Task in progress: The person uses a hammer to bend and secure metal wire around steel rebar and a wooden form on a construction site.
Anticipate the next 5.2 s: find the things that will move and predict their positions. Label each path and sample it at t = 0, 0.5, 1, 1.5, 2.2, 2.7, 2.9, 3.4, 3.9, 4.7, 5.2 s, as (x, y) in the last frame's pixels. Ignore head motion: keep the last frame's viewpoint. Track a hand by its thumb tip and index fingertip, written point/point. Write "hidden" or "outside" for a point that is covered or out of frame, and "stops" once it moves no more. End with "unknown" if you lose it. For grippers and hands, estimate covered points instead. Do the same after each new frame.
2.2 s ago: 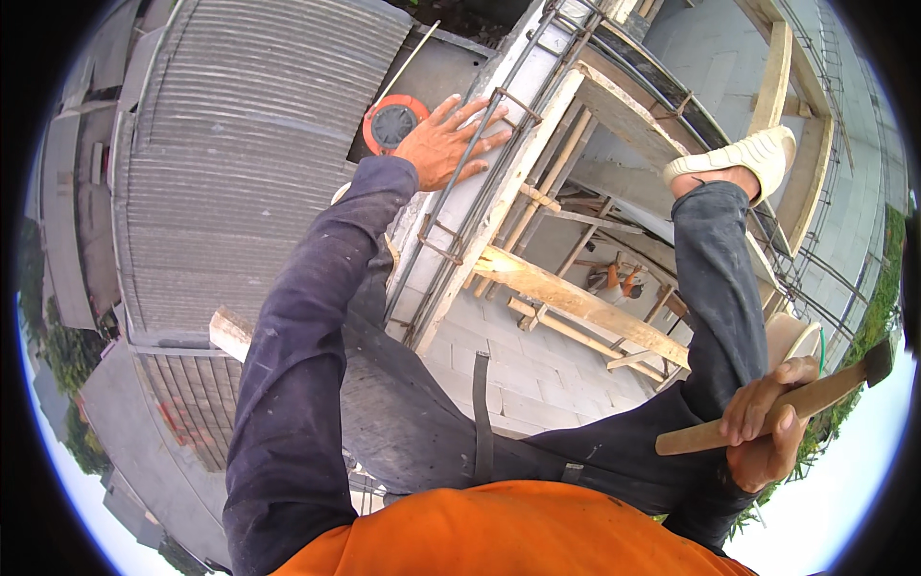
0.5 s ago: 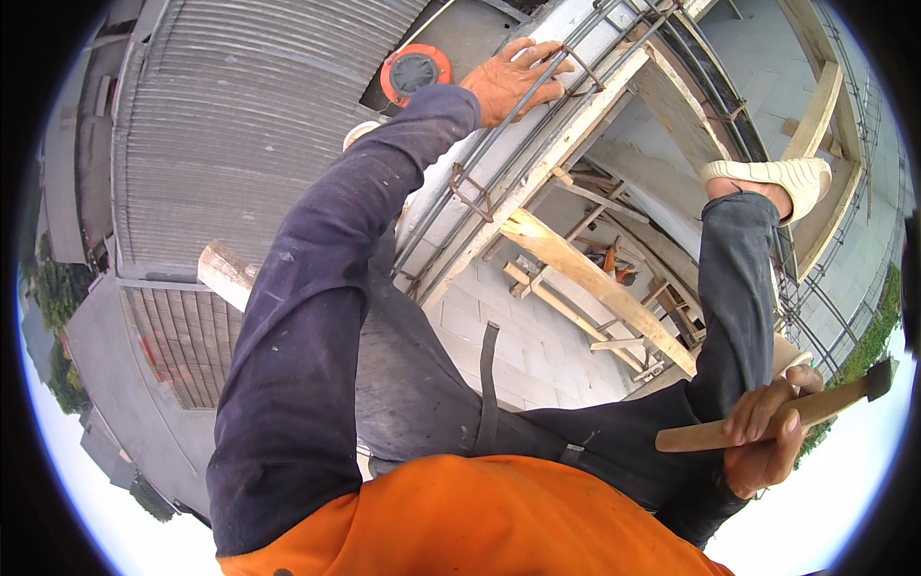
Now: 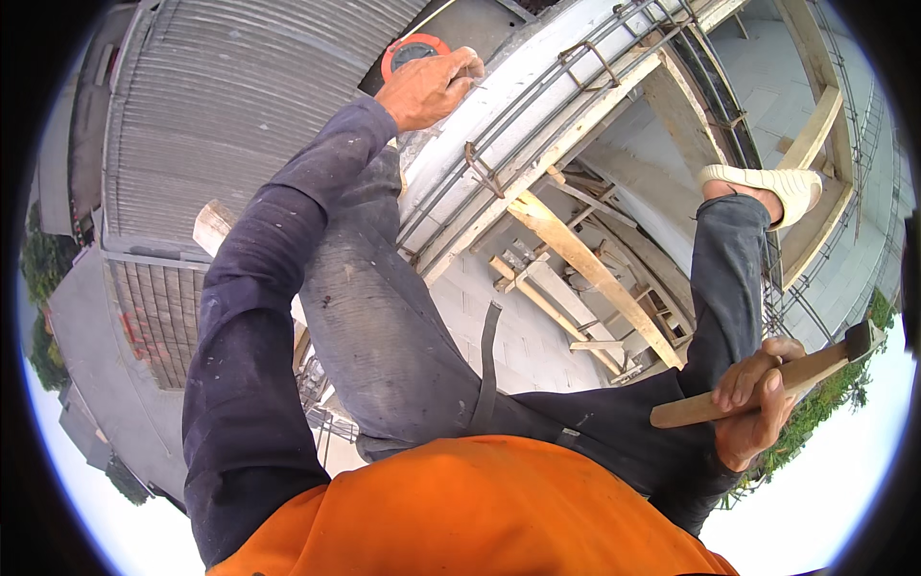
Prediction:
hatchet-style hammer with wooden handle: (784, 380) (702, 181) (489, 70) (491, 65) (440, 81) (434, 95) (428, 102) (424, 111) (428, 101) (506, 72) (486, 118)
small metal nail: hidden (475, 119) (460, 106) (458, 111) (472, 160) (483, 198) (486, 186) (486, 170) (494, 171) (502, 173) (496, 160)
left hand: (466, 86)/(472, 76) (463, 119)/(476, 101) (454, 95)/(457, 70) (460, 114)/(459, 116) (490, 130)/(480, 133) (476, 206)/(481, 187) (473, 199)/(490, 181) (485, 186)/(492, 165) (489, 181)/(501, 168) (501, 173)/(508, 190) (501, 184)/(507, 187)
right hand: (778, 375)/(773, 338) (634, 207)/(645, 193) (469, 127)/(474, 91) (480, 112)/(487, 89) (474, 118)/(474, 93) (479, 120)/(479, 107) (477, 124)/(474, 116) (474, 130)/(476, 127) (472, 123)/(476, 114) (565, 89)/(543, 46) (512, 90)/(494, 85)

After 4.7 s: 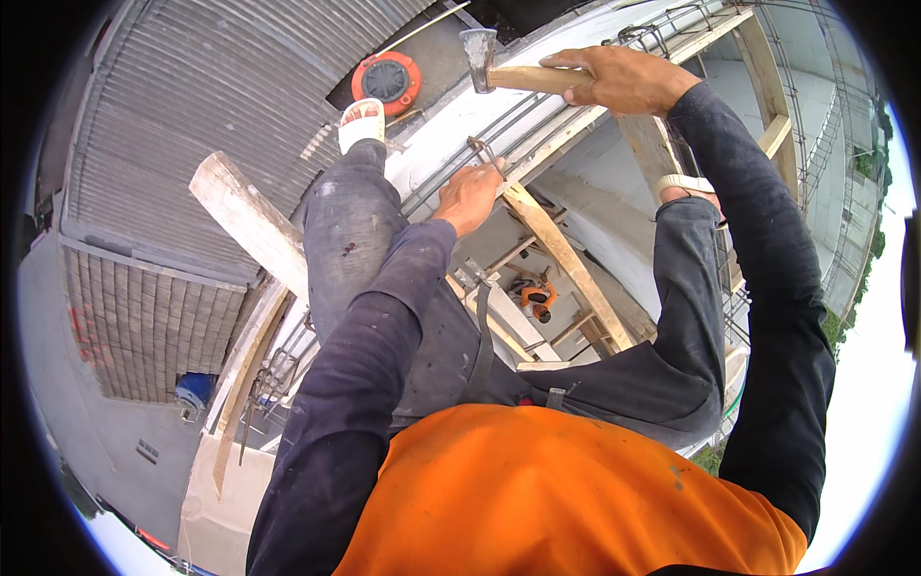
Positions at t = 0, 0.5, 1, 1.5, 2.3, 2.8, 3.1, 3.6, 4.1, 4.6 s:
hatchet-style hammer with wooden handle: (525, 78) (504, 112) (505, 114) (503, 105) (512, 104) (516, 111) (506, 111) (499, 114) (497, 92) (493, 103)
small metal nail: (497, 167) (495, 155) (498, 158) (483, 163) (488, 163) (481, 157) (487, 161) (493, 158) stops
left hand: (499, 166)/(498, 184) (498, 175)/(499, 181) (500, 161)/(495, 182) (496, 159)/(481, 184) (496, 164)/(485, 171) (486, 163)/(481, 168) (499, 164)/(484, 180) (500, 159)/(493, 181) stops
right hand: (572, 97)/(556, 63) (534, 90)/(511, 87) (533, 87)/(525, 81) (542, 86)/(529, 80) (542, 90)/(532, 84) (550, 80)/(539, 75) (540, 83)/(533, 79) (520, 83)/(520, 80) (518, 79)/(520, 76) (511, 77)/(516, 75)

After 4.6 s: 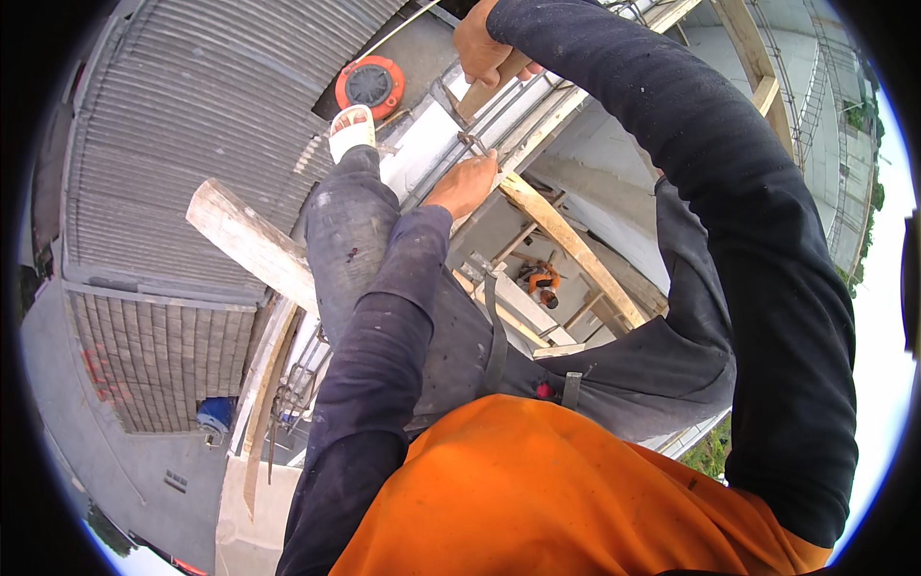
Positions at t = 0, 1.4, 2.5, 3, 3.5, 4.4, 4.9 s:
hatchet-style hammer with wooden handle: (476, 96) (474, 99) (488, 105) (472, 84) (482, 105) (480, 92) (491, 26)
right hand: (491, 69)/(496, 66) (487, 71)/(494, 66) (492, 72)/(504, 68) (492, 71)/(504, 65) (494, 78)/(504, 70) (494, 78)/(507, 64) outside

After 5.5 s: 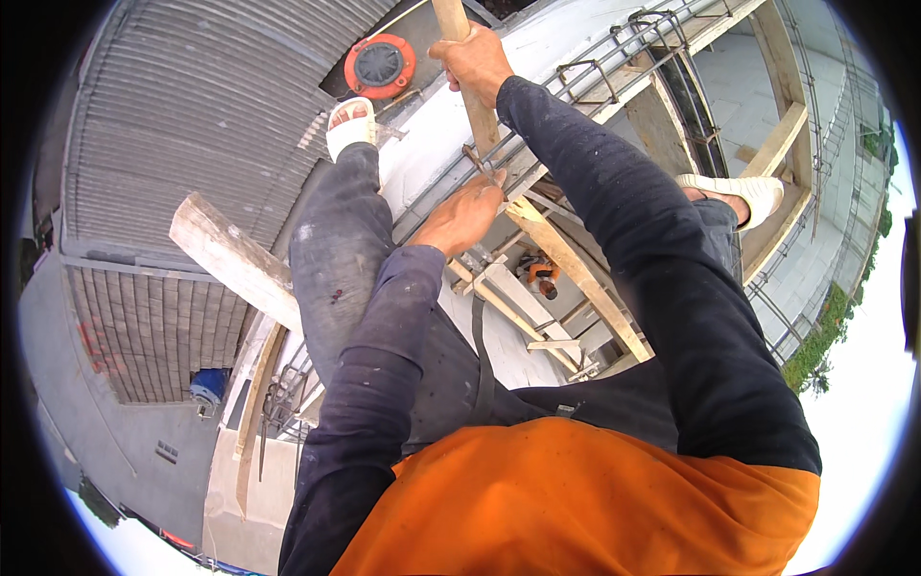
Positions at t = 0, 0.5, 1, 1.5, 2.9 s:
hatchet-style hammer with wooden handle: (465, 60) (450, 73) (467, 77) (455, 65) (505, 43)
left hand: (499, 183)/(490, 178) (505, 178)/(489, 177) (507, 177)/(492, 178) (507, 177)/(487, 176) (489, 205)/(480, 179)
right hand: (431, 50)/(440, 43) (410, 33)/(422, 24) (420, 30)/(433, 19) (419, 55)/(435, 41) outside

